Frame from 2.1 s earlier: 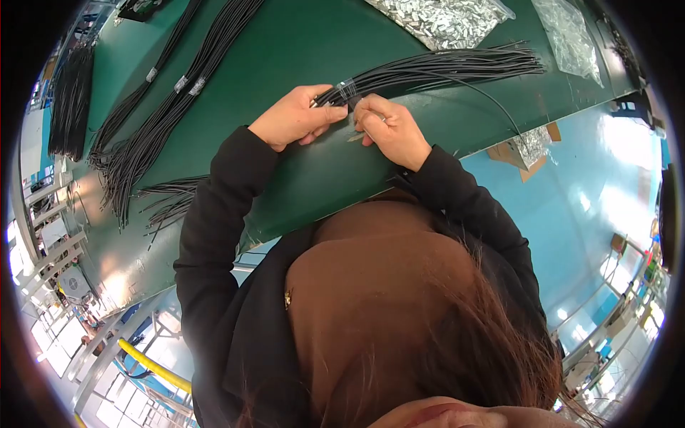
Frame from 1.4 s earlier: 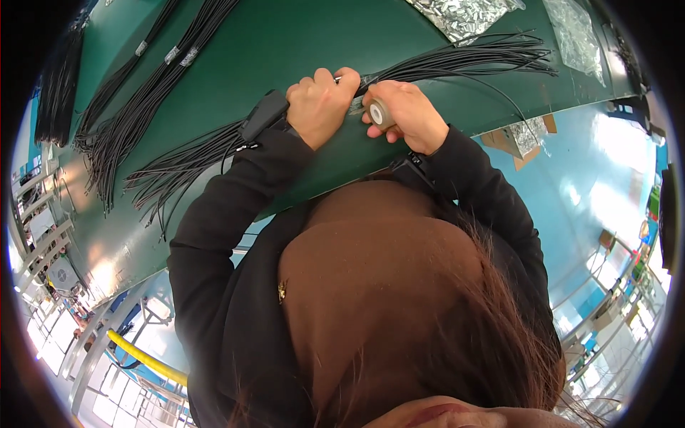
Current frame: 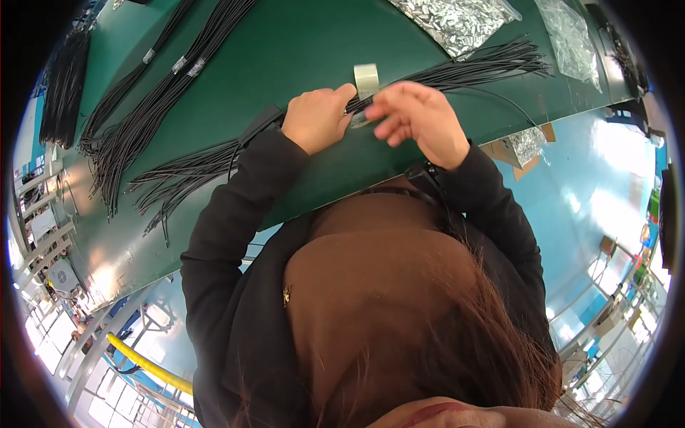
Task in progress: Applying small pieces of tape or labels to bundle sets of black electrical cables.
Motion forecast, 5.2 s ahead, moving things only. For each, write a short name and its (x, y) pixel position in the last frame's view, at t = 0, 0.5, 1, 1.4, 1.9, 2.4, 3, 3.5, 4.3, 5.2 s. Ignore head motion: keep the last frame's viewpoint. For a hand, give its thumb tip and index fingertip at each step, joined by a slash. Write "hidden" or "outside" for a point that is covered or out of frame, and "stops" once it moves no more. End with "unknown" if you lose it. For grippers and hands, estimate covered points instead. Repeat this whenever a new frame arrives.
black cable bundle with white labels: (340, 109) (342, 109) (343, 101) (353, 106) (360, 115) (361, 112) (357, 105) (345, 97) (339, 111) (339, 111)
roll of clear tape: (366, 79) (370, 90) (385, 119) (385, 137) (391, 156) (396, 151) (401, 145) (400, 140) (362, 159) (368, 165)
left hand: (347, 112)/(346, 96) (361, 126)/(357, 121) (358, 112)/(350, 101) (353, 111)/(356, 94) (373, 115)/(352, 112) (380, 105)/(356, 110) (381, 94)/(351, 107) (363, 73)/(343, 104) (355, 153)/(352, 160) (348, 130)/(337, 130)
right hand: (389, 88)/(376, 95) (370, 105)/(370, 79) (366, 115)/(363, 116) (373, 113)/(368, 125) (381, 129)/(376, 144) (325, 173)/(329, 180) (396, 142)/(389, 153) (392, 137)/(384, 148) (346, 166)/(360, 140) (355, 154)/(351, 166)

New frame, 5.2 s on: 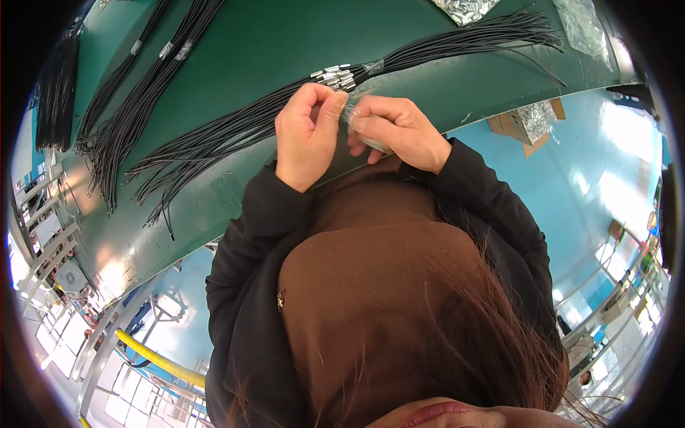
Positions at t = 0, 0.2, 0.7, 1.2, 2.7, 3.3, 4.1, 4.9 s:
black cable bundle with white labels: (335, 78) (335, 78) (330, 68) (337, 74) (299, 116) stops
roll of clear tape: (370, 137) (381, 128) (350, 135) (325, 115) (273, 59) (288, 60) (328, 84) (343, 105)
left hand: (346, 100)/(335, 101) (308, 109)/(282, 83) (286, 102)/(265, 91) (292, 112)/(308, 98) (261, 48)/(243, 41) (267, 28)/(266, 41) (278, 40)/(267, 61) (289, 67)/(291, 49)
right hand: (354, 124)/(352, 138) (364, 109)/(357, 118) (326, 118)/(325, 127) (302, 104)/(296, 101) (312, 71)/(325, 67) (295, 70)/(307, 39) (303, 74)/(300, 72) (324, 82)/(321, 88)

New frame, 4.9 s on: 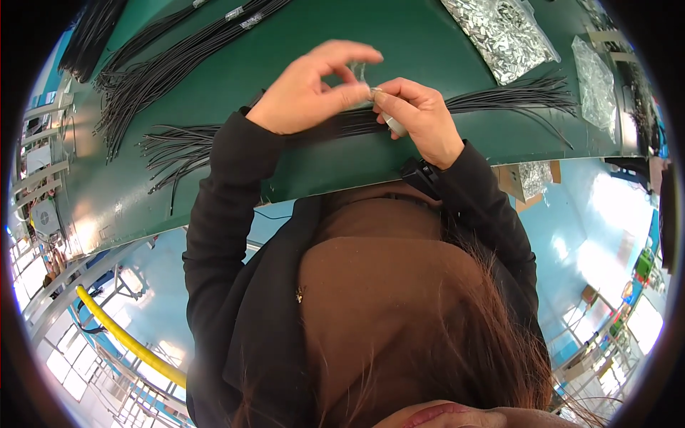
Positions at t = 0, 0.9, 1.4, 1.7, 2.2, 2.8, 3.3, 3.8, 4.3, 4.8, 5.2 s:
black cable bundle with white labels: (372, 119) (372, 119) (416, 79) (413, 92) (401, 93) (351, 110) (372, 108) (394, 106) (390, 99) (405, 99) (407, 83)
roll of clear tape: (392, 121) (419, 157) (376, 150) (367, 140) (373, 155) (381, 86) (371, 67) (374, 65) (413, 129) (406, 152) (401, 170)
left hand: (359, 71)/(363, 57) (335, 112)/(331, 87) (343, 103)/(319, 102) (349, 103)/(337, 120) (341, 113)/(369, 91) (340, 121)/(363, 102) unknown
right hand: (381, 96)/(373, 101) (406, 139)/(404, 145) (366, 131)/(362, 133) (359, 120)/(351, 119) (362, 135)/(362, 128) (378, 52)/(361, 86) (356, 54)/(372, 78) (366, 45)/(374, 72) (413, 120)/(404, 120) (395, 146)/(397, 140) (384, 150)/(388, 142)

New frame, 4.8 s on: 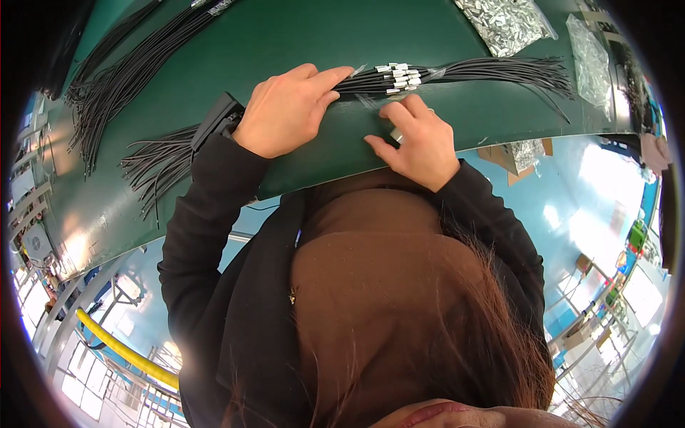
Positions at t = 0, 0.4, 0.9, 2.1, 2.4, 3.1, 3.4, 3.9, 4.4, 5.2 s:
black cable bundle with white labels: (399, 78) (401, 60) (417, 70) (389, 64) (387, 66) (390, 68) (391, 73) (352, 96) (397, 99) (412, 62)
roll of clear tape: (399, 134) (395, 153) (370, 107) (377, 126) (378, 127) (376, 143) (381, 149) (370, 67) (352, 61) (355, 81)
left hand: (328, 95)/(348, 70) (323, 70)/(333, 34) (337, 81)/(339, 70) (321, 84)/(359, 64) (343, 84)/(352, 55) (338, 84)/(310, 75) (341, 90)/(316, 77) (340, 101)/(338, 90) (344, 109)/(353, 93) (355, 74)/(355, 67)
right hand: (387, 128)/(389, 121) (375, 132)/(379, 124) (368, 74)/(346, 68) (374, 99)/(351, 114) (374, 103)/(354, 109) (363, 118)/(363, 128) (371, 127)/(366, 140) (354, 41)/(354, 68) (339, 29)/(344, 64) (350, 97)/(353, 69)

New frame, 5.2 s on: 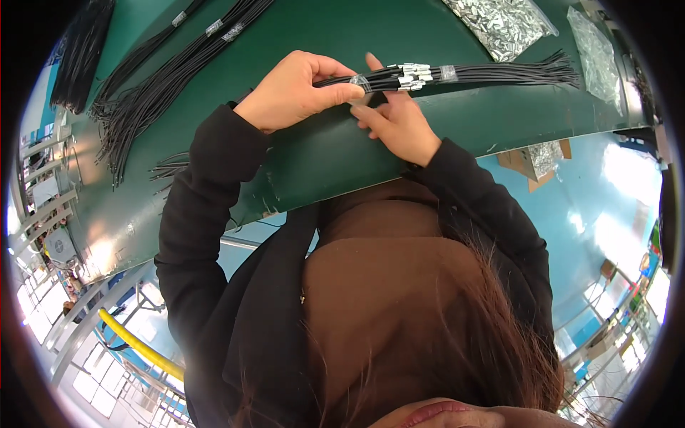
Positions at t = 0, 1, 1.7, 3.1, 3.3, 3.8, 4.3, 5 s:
black cable bundle with white labels: (412, 76) (408, 90) (413, 94) (417, 99) (422, 101) (414, 89) (404, 105) (420, 95)
roll of clear tape: (362, 98) (377, 117) (363, 118) (373, 125) (362, 127) (379, 140) (377, 89) (373, 128)
left hand: (356, 93)/(357, 86) (354, 117)/(344, 99) (352, 114)/(352, 102) (355, 118)/(357, 106) (355, 115)/(359, 104) (361, 104)/(356, 91) (365, 125)/(357, 111) (367, 99)/(354, 84)
right hand: (357, 114)/(359, 87) (370, 83)/(366, 125) (373, 116)/(366, 94) (386, 133)/(383, 123) (371, 119)/(365, 104) (367, 127)/(366, 135) (397, 88)/(377, 128) (370, 112)/(357, 110)

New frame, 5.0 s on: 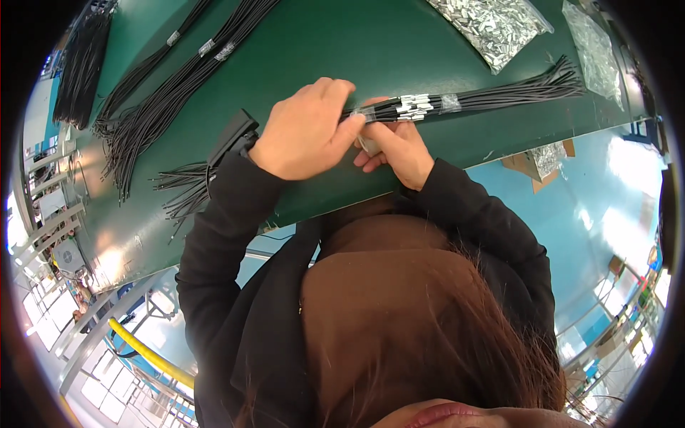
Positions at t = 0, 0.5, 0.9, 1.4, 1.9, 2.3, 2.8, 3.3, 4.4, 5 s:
black cable bundle with white labels: (413, 107) (409, 106) (446, 93) (407, 107) (392, 110) (487, 102) (591, 219) (565, 214) (124, 311) (126, 323)
roll of clear tape: (368, 141) (370, 150) (387, 92) (407, 23) (407, 23) (407, 23) (407, 23) (407, 23) (407, 23) hidden
left hand: (359, 114)/(347, 99) (371, 110)/(360, 113) (355, 103)/(354, 98) (353, 115)/(361, 113) (354, 149)/(369, 136) (229, 180)/(229, 145) outside (472, 60)/(481, 52) (116, 308)/(122, 312) (119, 315)/(122, 324)
right hand: (365, 126)/(352, 123) (364, 122)/(349, 128) (339, 77)/(338, 75) (374, 73)/(372, 41) (440, 101)/(453, 84) (565, 118)/(593, 121) (565, 221)/(572, 213) (548, 233)/(552, 231) (164, 295)/(163, 284) (244, 16)/(241, 10)

